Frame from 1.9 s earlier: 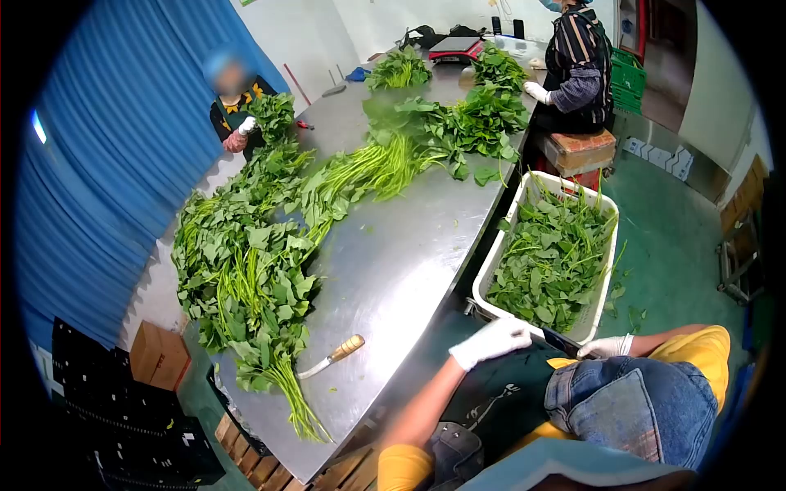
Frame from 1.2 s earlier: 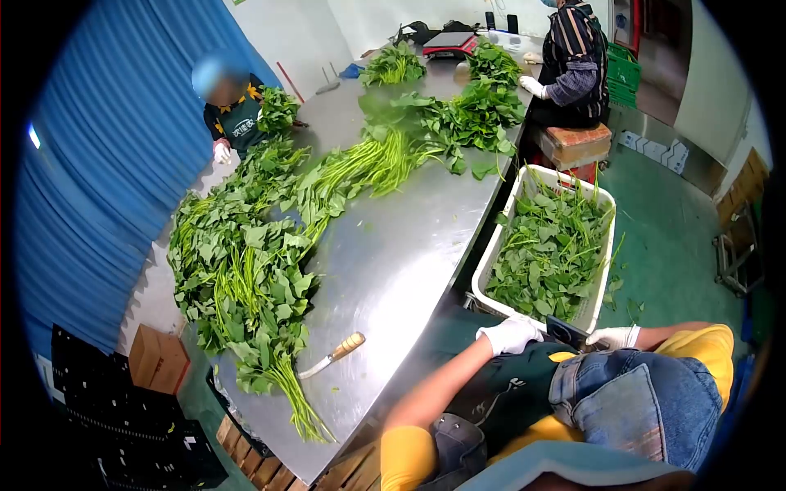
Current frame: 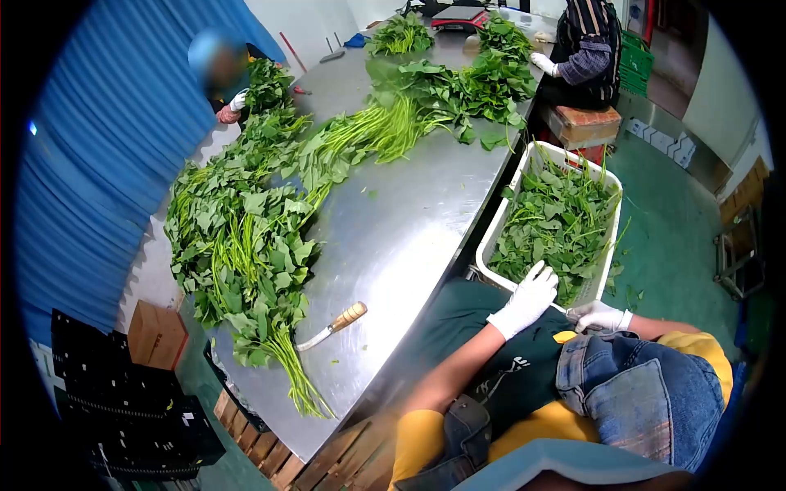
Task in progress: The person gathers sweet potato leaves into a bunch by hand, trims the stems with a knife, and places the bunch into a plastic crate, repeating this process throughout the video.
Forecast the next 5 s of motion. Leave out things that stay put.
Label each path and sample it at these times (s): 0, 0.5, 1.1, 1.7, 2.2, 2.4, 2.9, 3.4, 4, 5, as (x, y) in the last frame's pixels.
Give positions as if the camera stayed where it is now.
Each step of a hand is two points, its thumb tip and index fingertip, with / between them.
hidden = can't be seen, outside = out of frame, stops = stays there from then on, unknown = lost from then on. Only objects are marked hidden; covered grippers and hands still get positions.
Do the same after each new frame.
black smartphone: (567, 313) (581, 322) (589, 301) (597, 278) (572, 329) (579, 335) (568, 322) (558, 314) hidden hidden
left hand: (551, 296)/(549, 289) (546, 297)/(545, 295) (535, 298)/(536, 297) (535, 337)/(535, 337) (533, 335)/(537, 329) (531, 329)/(526, 327) (548, 313)/(548, 310) (540, 309)/(543, 306) (483, 309)/(483, 296) (301, 362)/(296, 366)
right hand: (578, 329)/(569, 320) (574, 319)/(571, 323) (594, 327)/(590, 329) (602, 283)/(601, 292) (598, 342)/(584, 338) (605, 346)/(584, 342) (566, 340)/(553, 321) (573, 334)/(555, 316) (556, 318)/(555, 322) (348, 332)/(329, 315)

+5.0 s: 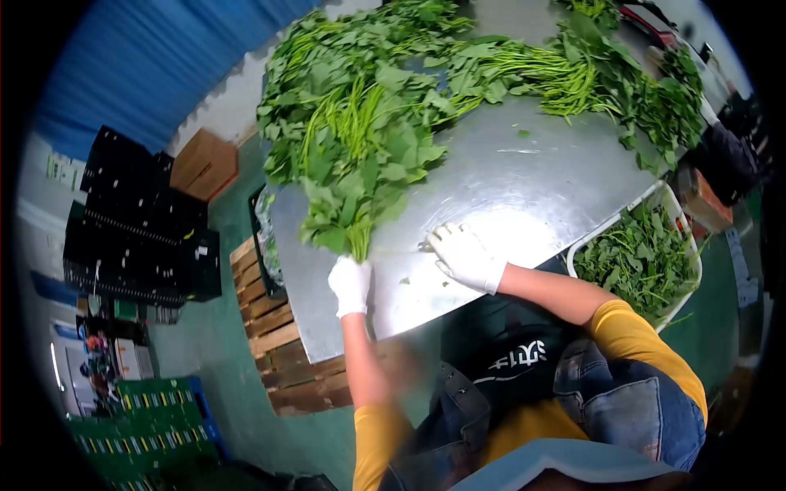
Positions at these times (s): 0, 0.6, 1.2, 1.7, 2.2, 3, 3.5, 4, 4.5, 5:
bunch of sweet potato leaves: (354, 231) (344, 249) stops
long leafy stem: hidden hidden hidden hidden hidden (521, 65) (525, 65) (525, 62) (526, 43) outside
left hand: (365, 262)/(357, 264) (357, 278)/(338, 277) (354, 283)/(339, 284) (355, 283)/(339, 281) (355, 280)/(337, 274) stops
right hand: (441, 263)/(430, 236) (613, 131)/(605, 106) (603, 93)/(571, 42) (609, 86)/(604, 74) (628, 85)/(604, 59) (555, 73)/(554, 63) (564, 76)/(563, 75) (566, 72)/(567, 69) (573, 42)/(571, 37) outside

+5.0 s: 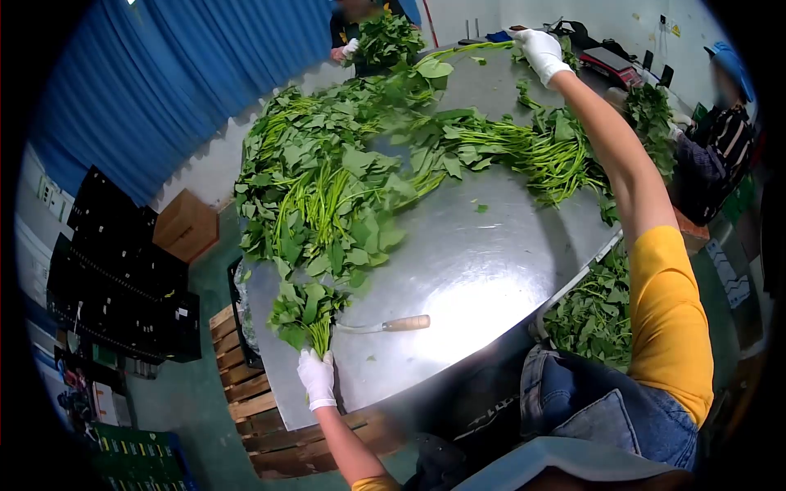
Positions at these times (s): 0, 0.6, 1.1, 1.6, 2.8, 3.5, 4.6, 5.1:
bunch of sweet potato leaves: (313, 324) (313, 323) (313, 324) (313, 322) (309, 317) (310, 322) (308, 323) (265, 362)
long leafy stem: (457, 52) (442, 58) (435, 65) (512, 46) (722, 204) (697, 270) (655, 313) (655, 313)
left hand: (331, 353)/(312, 350) (331, 354)/(316, 350) (332, 356)/(317, 353) (329, 355)/(313, 352) (325, 349)/(311, 338) (327, 350)/(313, 337) (325, 349)/(313, 337) (287, 363)/(295, 363)
right hand: (514, 41)/(515, 38) (486, 37)/(487, 38) (479, 42)/(478, 44) (560, 34)/(561, 36) (737, 225)/(736, 227) (716, 288)/(713, 290) (614, 395)/(614, 395) (489, 332)/(484, 323)

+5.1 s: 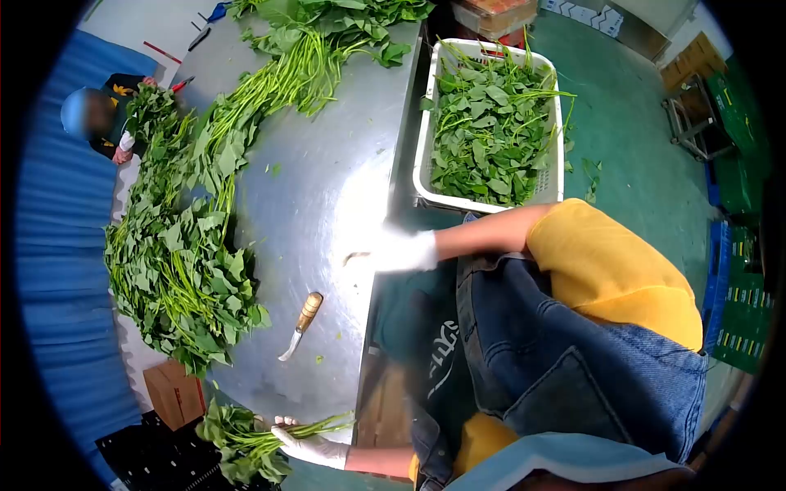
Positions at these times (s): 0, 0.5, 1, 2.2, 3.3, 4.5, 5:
bunch of sweet potato leaves: (260, 439) (243, 383) (223, 355) (248, 423) (228, 359) (238, 266) (216, 297)
forked leafy sprig: hidden hidden hidden (229, 216) (240, 196) (223, 226) (203, 270)
small leaf offshoot: hidden hidden hidden hidden (240, 166) (331, 122) hidden
left hand: (271, 427)/(277, 420) (244, 363)/(247, 344) (244, 333)/(245, 329) (251, 403)/(252, 399) (235, 330)/(233, 322) (267, 226)/(260, 227) (227, 271)/(225, 263)
right hand: (353, 269)/(344, 264) (293, 362)/(266, 341) (285, 345)/(286, 344) (235, 185)/(224, 180) (300, 217)/(303, 207) (336, 157)/(332, 159) (421, 110)/(418, 97)

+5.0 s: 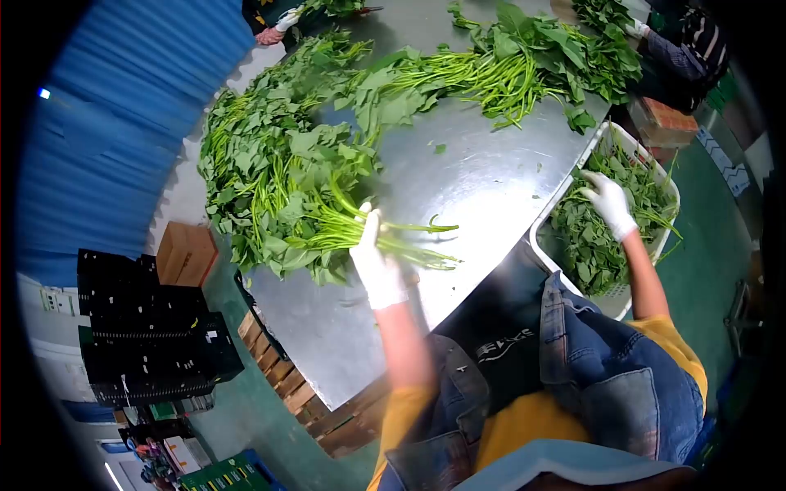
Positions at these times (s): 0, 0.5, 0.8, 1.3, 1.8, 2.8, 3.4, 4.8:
bunch of sweet potato leaves: (341, 231) (306, 293) (289, 330) (280, 362) (292, 327) (325, 284) (332, 272) (332, 270)
forked leafy sprig: (344, 200) (295, 267) (271, 310) (262, 344) (277, 307) (321, 251) (328, 239) (327, 241)
handful of leafy stems: hidden hidden (293, 197) (276, 192) (386, 155) (444, 173) (456, 146) (471, 154)
left hand: (371, 217)/(367, 206) (320, 274)/(320, 265) (302, 306)/(297, 300) (292, 342)/(287, 337) (305, 311)/(302, 305) (345, 265)/(345, 253) (355, 258)/(353, 246) (359, 259)/(356, 249)
right hand: (584, 188)/(586, 175) (446, 121)/(440, 109) (361, 232)/(356, 228) (301, 219)/(301, 216) (449, 148)/(435, 130) (509, 179)/(515, 174) (528, 168)/(530, 166) (536, 163)/(542, 159)

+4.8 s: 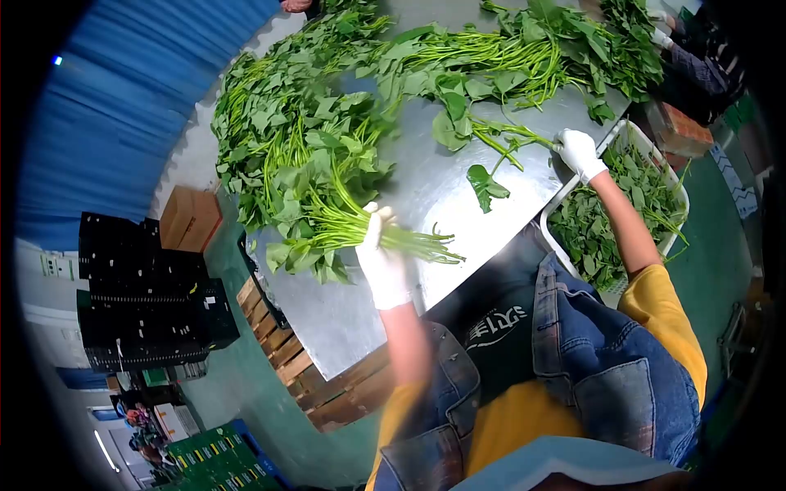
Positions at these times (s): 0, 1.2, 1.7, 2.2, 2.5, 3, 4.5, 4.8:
bunch of sweet potato leaves: (346, 227) (331, 238) (341, 231) (322, 262) (322, 261) (285, 301) (376, 201) (386, 200)
forked leafy sprig: (344, 196) (322, 205) (331, 194) (313, 232) (313, 229) (275, 265) hidden hidden
handful of leafy stems: (491, 130) (499, 161) hidden hidden hidden hidden hidden hidden
broad-leaved stem: hidden hidden hidden hidden hidden (370, 134) (456, 111) (468, 114)
left hand: (375, 217)/(373, 207) (345, 227)/(349, 215) (358, 221)/(360, 206) (343, 250)/(340, 240) (345, 248)/(342, 236) (303, 278)/(298, 266) (414, 189)/(406, 184) (421, 192)/(416, 186)
right hand: (554, 146)/(561, 143) (560, 194)/(559, 191) (567, 239)/(568, 225) (472, 454)/(439, 460) (483, 459)/(455, 459) (406, 109)/(391, 100) (491, 176)/(499, 175) (517, 181)/(526, 176)

